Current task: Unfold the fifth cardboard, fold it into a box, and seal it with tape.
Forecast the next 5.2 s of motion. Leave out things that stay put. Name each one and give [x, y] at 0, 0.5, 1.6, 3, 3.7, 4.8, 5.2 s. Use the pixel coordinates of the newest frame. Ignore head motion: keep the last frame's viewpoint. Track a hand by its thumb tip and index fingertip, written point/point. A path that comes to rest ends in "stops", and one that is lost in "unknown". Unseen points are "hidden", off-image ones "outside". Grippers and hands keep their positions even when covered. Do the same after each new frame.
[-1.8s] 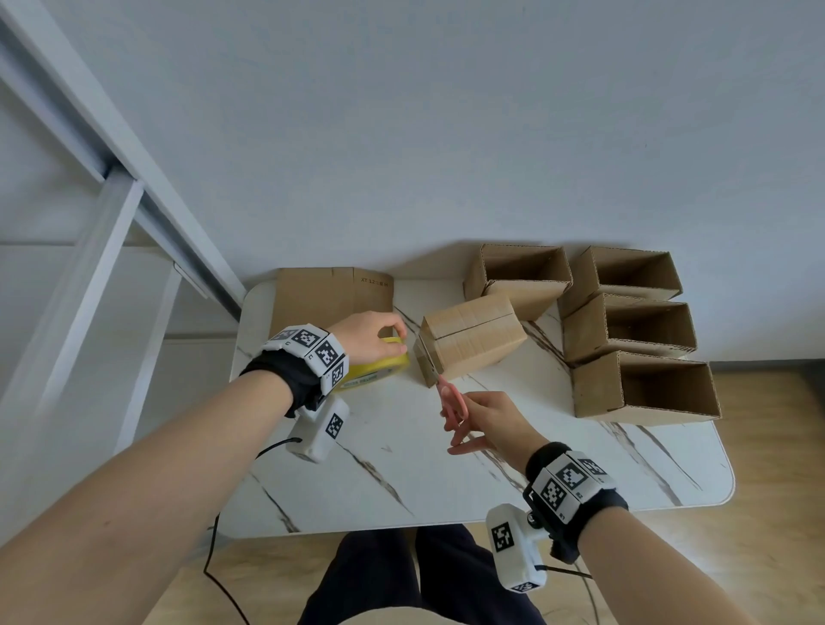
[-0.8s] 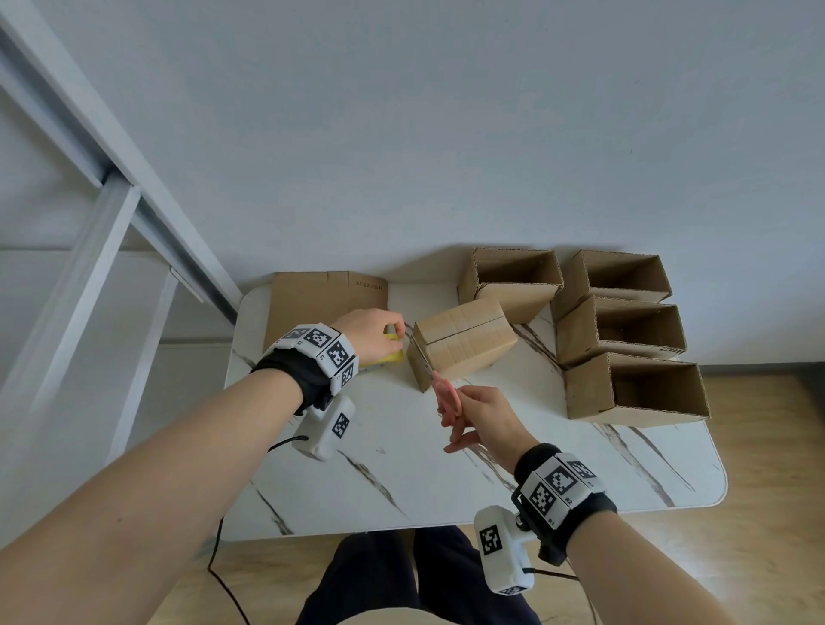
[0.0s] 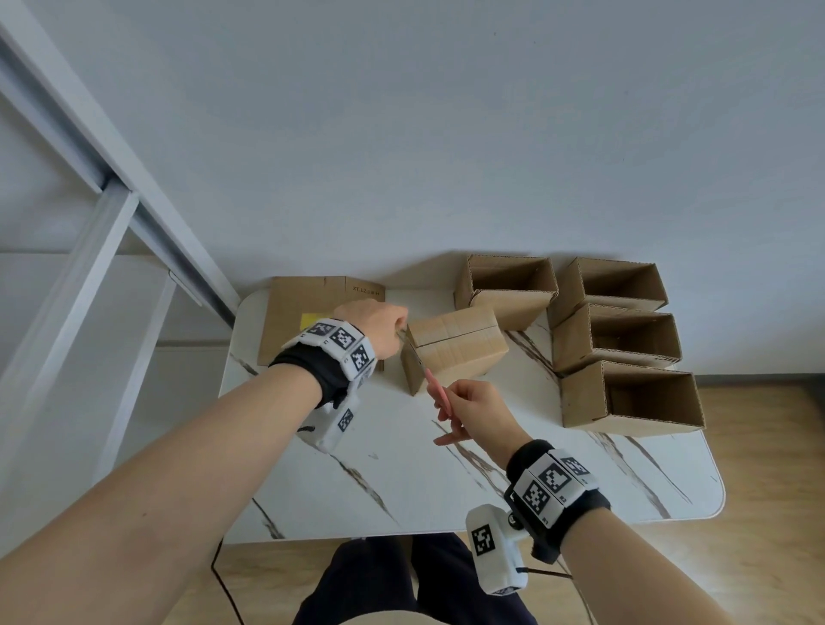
yellow tape roll: [342, 330] [358, 367] [369, 348] [354, 393] [354, 410] stops
pink-handled scissors: [432, 383] [431, 389] [433, 381] [438, 399] [440, 399] [447, 426] [444, 426]
left hand: [391, 331]/[397, 333] [390, 360]/[396, 352] [397, 331]/[399, 334] [383, 417]/[388, 415] [397, 357]/[421, 328] [427, 361]/[422, 330] [437, 352]/[416, 313]
right hand: [435, 391]/[431, 406] [426, 387]/[425, 415] [442, 395]/[434, 406] [432, 395]/[451, 421] [439, 401]/[461, 419] [456, 420]/[464, 422] [453, 423]/[456, 418]

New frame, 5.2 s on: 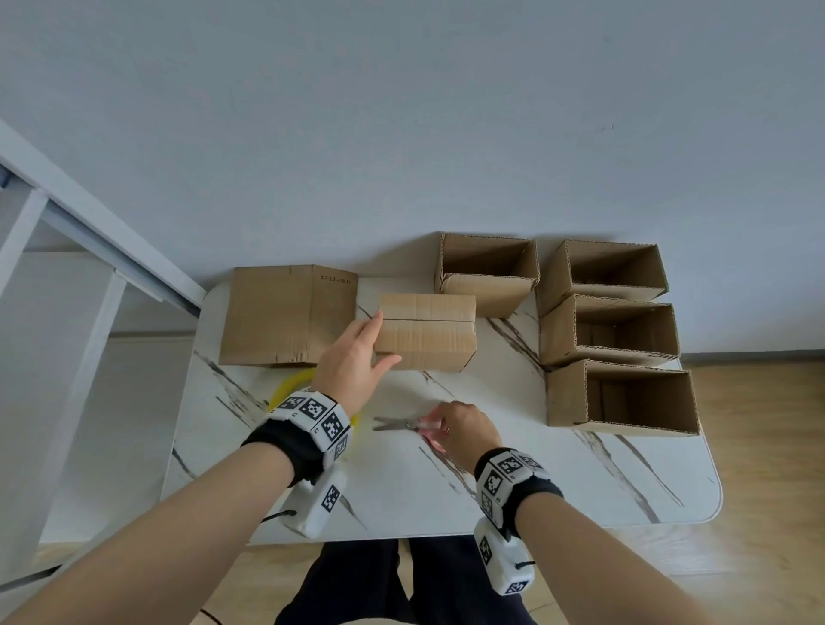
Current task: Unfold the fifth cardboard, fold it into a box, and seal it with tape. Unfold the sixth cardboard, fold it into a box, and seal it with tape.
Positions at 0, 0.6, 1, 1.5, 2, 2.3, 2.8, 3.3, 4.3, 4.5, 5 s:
small brown cardboard box: [427, 331] [427, 326] [426, 329] [427, 327] [431, 332] [428, 352] [444, 355] [475, 334] [492, 322] stops
left hand: [400, 354]/[379, 310] [420, 354]/[405, 307] [409, 340]/[383, 298] [412, 306]/[384, 302] [374, 288]/[391, 328] [378, 299]/[390, 327] [390, 300]/[397, 318] [430, 335]/[430, 315] [302, 313]/[313, 293] [258, 316]/[271, 301] [242, 329]/[230, 303]
right hand: [424, 425]/[431, 417] [433, 344]/[428, 313] [443, 343]/[481, 302] [444, 311]/[465, 314] [486, 293]/[467, 325] [492, 310]/[474, 331] [512, 316]/[493, 323] [537, 327]/[529, 316] [408, 291]/[404, 284] [363, 301]/[359, 294] [313, 320]/[351, 307]

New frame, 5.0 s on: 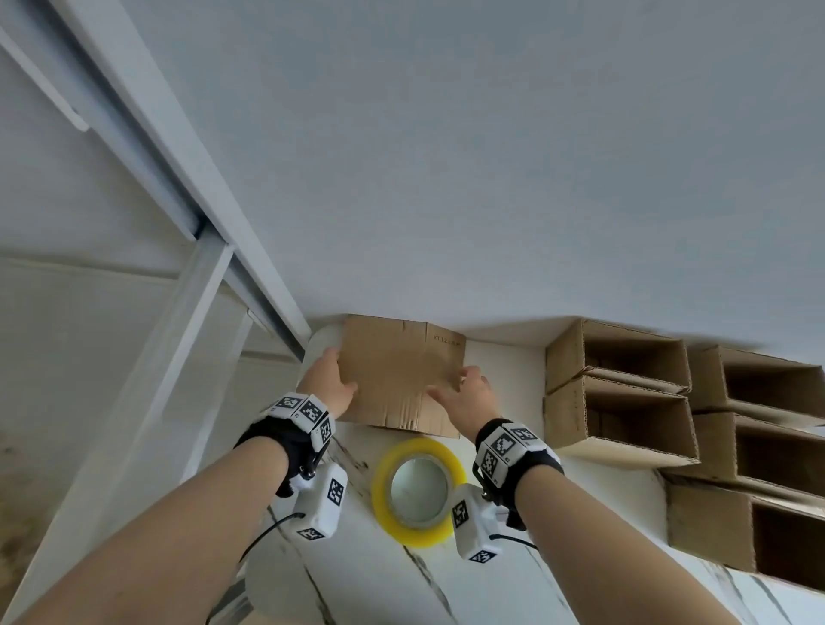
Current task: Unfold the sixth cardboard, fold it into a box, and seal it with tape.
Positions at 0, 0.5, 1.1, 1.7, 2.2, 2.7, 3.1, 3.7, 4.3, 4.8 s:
brown cardboard box with printed mark: [400, 374] [398, 376] [444, 375] [446, 379] [442, 382] [448, 382] [450, 390] [456, 402] [476, 408] [477, 408]
left hand: [354, 383]/[341, 351] [362, 393]/[336, 364] [382, 377]/[380, 378] [377, 358]/[386, 360] [396, 355]/[397, 338] [420, 370]/[412, 326] [413, 381]/[423, 348] [433, 411]/[430, 376] [450, 384]/[439, 378] [439, 482]/[417, 479]
right hand: [427, 386]/[460, 372] [423, 382]/[456, 377] [478, 395]/[512, 372] [482, 417]/[498, 384] [494, 367]/[476, 360] [481, 375]/[481, 354] [492, 380]/[493, 361] [509, 388]/[486, 360] [475, 425]/[479, 372] [494, 422]/[481, 378]

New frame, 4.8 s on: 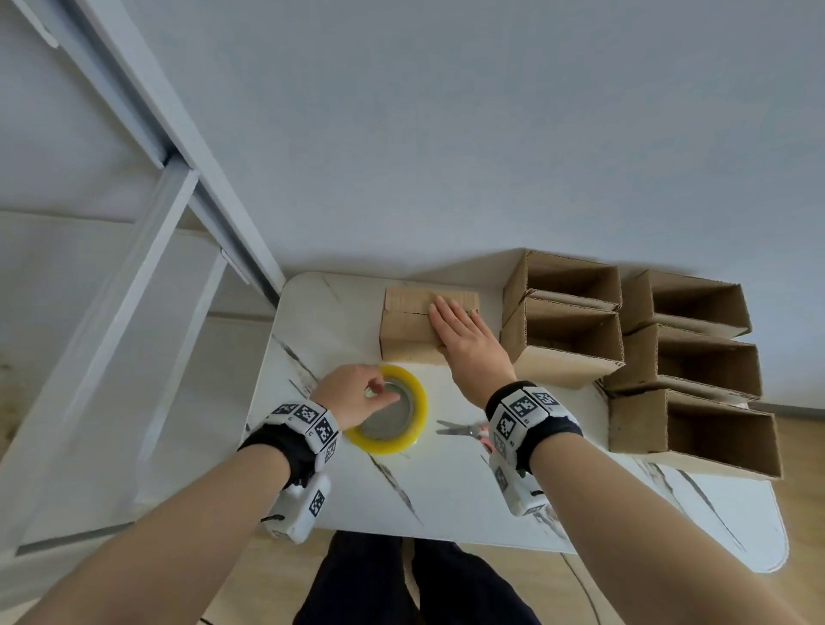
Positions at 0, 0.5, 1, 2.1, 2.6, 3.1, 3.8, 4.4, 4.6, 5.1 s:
yellow tape roll: [384, 408] [383, 408] [339, 382] [412, 292] [416, 295] [417, 301] [381, 285] [384, 293] [341, 296] [344, 317]
left hand: [398, 394]/[379, 394] [386, 453]/[385, 428] [344, 394]/[337, 384] [432, 285]/[448, 271] [454, 300]/[449, 265] [425, 337]/[397, 301] [410, 281]/[371, 278] [429, 282]/[372, 280] [392, 294]/[338, 270] [389, 308]/[344, 298]
right hand: [446, 340]/[433, 301] [446, 343]/[432, 301] [455, 342]/[432, 307] [451, 305]/[439, 305] [448, 297]/[454, 308] [465, 306]/[469, 315] [481, 302]/[478, 309] [486, 301]/[488, 313] [486, 303]/[486, 312] [485, 309]/[487, 313]

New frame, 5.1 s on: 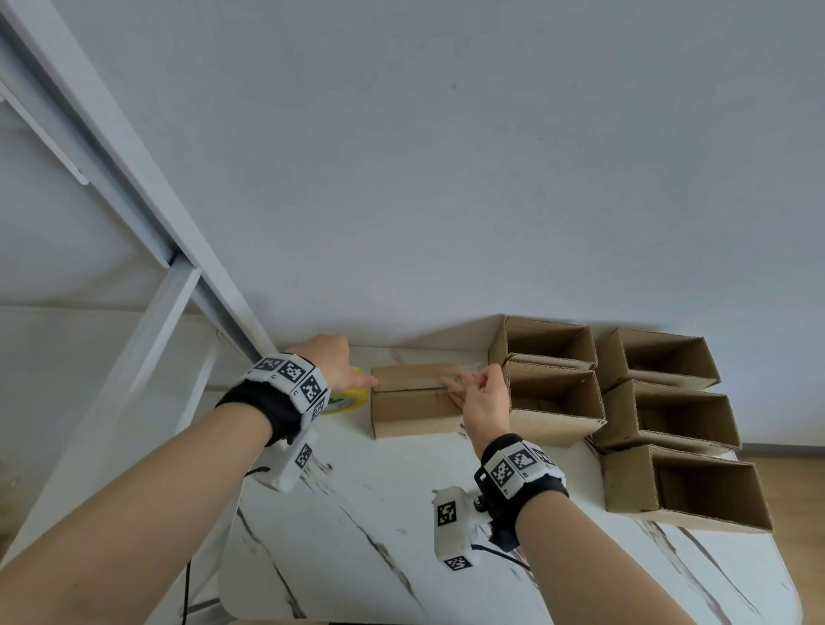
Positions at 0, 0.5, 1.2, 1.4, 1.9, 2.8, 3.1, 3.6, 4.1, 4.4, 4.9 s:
brown cardboard box with printed mark: [418, 399] [418, 399] [416, 399] [415, 398] [413, 396] [420, 385] [422, 383] [406, 391] stops
yellow tape roll: [335, 392] [335, 399] [337, 398] [334, 399] [337, 401] [335, 402] [330, 407] [328, 433] [330, 452] [327, 460] [324, 469]
pink-handled scissors: [477, 505] [477, 505] [477, 505] [477, 505] [477, 505] [477, 505] [477, 505] [477, 505] [476, 500] [476, 498] [426, 489]
left hand: [378, 380]/[335, 374] [380, 387]/[344, 372] [377, 388]/[334, 383] [375, 390]/[329, 390] [378, 391]/[333, 389] [352, 389]/[361, 370] [356, 403]/[357, 396] [360, 409]/[356, 404] [358, 419]/[354, 411] [354, 424]/[350, 417] [353, 430]/[347, 425]
right hand: [469, 375]/[471, 379] [463, 378]/[475, 386] [474, 380]/[469, 395] [472, 383]/[469, 392] [467, 372]/[460, 367] [375, 414]/[372, 382] [379, 416]/[371, 385] [431, 456]/[426, 402] [496, 507]/[492, 479] [498, 507]/[495, 487] [424, 500]/[435, 507]

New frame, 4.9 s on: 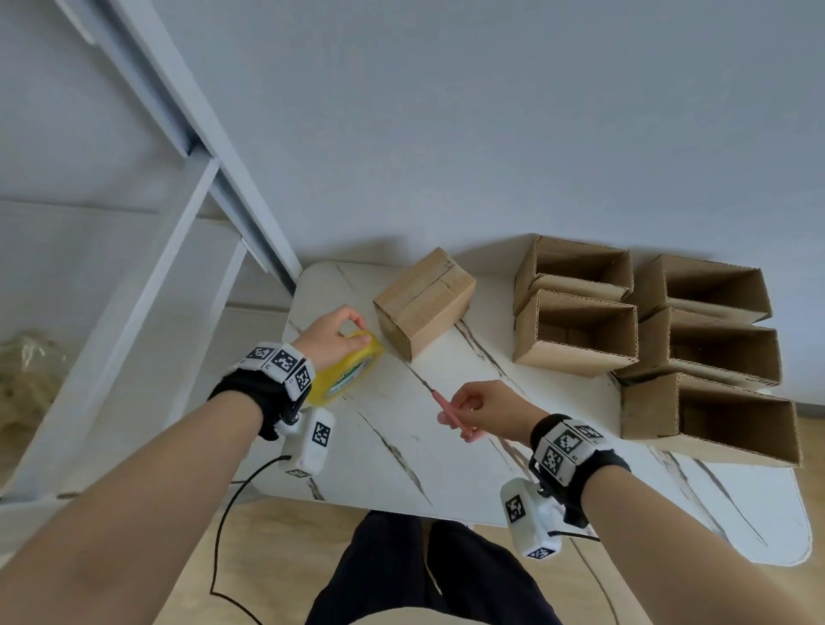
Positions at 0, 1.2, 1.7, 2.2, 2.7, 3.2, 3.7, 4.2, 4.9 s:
yellow tape roll: [342, 370] [334, 367] [335, 344] [324, 327] [319, 343] [324, 359] stops
pink-handled scissors: [440, 399] [408, 366] [401, 364] [415, 357] [408, 368] [406, 367] [428, 390] [431, 390] [441, 383]
left hand: [371, 338]/[365, 333] [364, 338]/[361, 334] [358, 336]/[357, 331] [334, 328]/[333, 325] [364, 357]/[356, 352] [354, 385]/[372, 359] [357, 324]/[361, 297] [404, 338]/[401, 298] [395, 310]/[394, 302]
right hand: [436, 405]/[448, 415] [406, 366]/[420, 392] [400, 366]/[423, 388] [411, 362]/[433, 387] [399, 372]/[424, 387] [395, 377]/[437, 391] [422, 402]/[461, 409] [442, 405]/[451, 392] [445, 393]/[453, 395]

